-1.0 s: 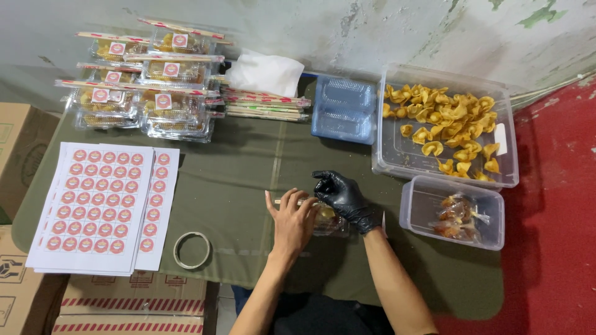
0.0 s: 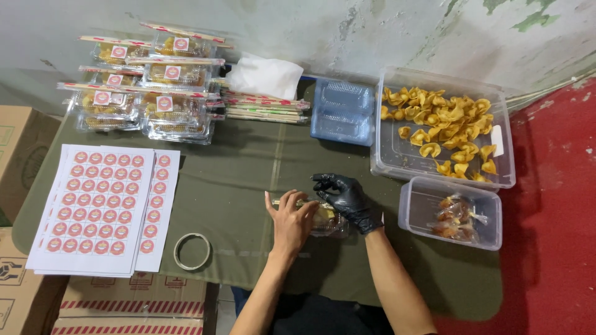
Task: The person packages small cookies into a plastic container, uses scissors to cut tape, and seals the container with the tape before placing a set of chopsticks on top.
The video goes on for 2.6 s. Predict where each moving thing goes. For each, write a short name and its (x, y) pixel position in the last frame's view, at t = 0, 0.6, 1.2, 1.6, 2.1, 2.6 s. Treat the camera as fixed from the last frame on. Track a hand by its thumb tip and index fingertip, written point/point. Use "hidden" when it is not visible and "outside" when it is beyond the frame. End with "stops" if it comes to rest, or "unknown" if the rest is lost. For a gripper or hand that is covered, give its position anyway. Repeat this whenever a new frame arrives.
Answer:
clear plastic cookie container: (319, 219) (319, 219) (319, 219) (319, 219) (301, 218) (192, 178)
wrapped pair of chopsticks: (318, 205) (316, 204) (315, 206) (315, 206) (304, 201) (194, 162)
left hand: (316, 208)/(317, 206) (315, 208)/(316, 206) (297, 209)/(292, 189) (272, 223)/(261, 217) (268, 222)/(269, 219) (153, 183)/(154, 181)
right hand: (313, 192)/(312, 179) (310, 196)/(306, 187) (337, 179)/(332, 168) (354, 231)/(349, 224) (335, 226)/(333, 219) (226, 183)/(222, 184)

